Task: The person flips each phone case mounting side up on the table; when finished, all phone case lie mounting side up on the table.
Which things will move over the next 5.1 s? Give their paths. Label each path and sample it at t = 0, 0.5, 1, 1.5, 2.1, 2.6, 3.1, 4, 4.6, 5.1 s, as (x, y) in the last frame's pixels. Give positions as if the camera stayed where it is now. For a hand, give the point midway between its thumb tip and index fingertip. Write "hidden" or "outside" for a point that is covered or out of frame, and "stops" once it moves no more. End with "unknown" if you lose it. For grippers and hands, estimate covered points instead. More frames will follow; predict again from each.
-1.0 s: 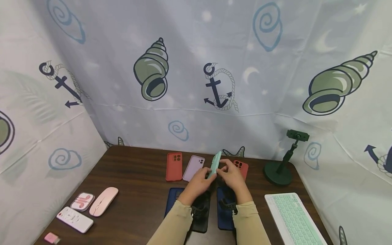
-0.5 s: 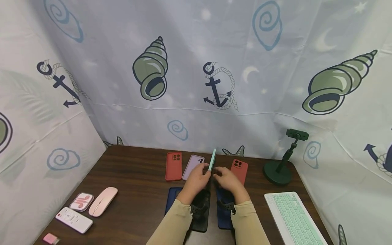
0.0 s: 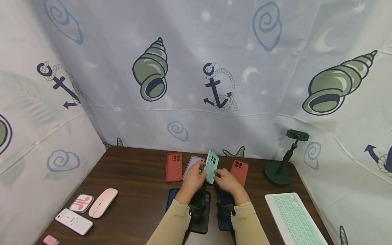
red phone case: (239, 173) (239, 173) (239, 173) (238, 176) (238, 176) (238, 175) (237, 172) (234, 169) (232, 167) (231, 168)
left hand: (200, 166) (200, 173) (206, 171) (224, 170) (231, 173) (231, 179) (231, 181) (232, 174) (229, 172) (223, 172)
right hand: (209, 174) (212, 174) (214, 169) (235, 165) (242, 172) (240, 173) (240, 170) (232, 166) (230, 176) (230, 175)

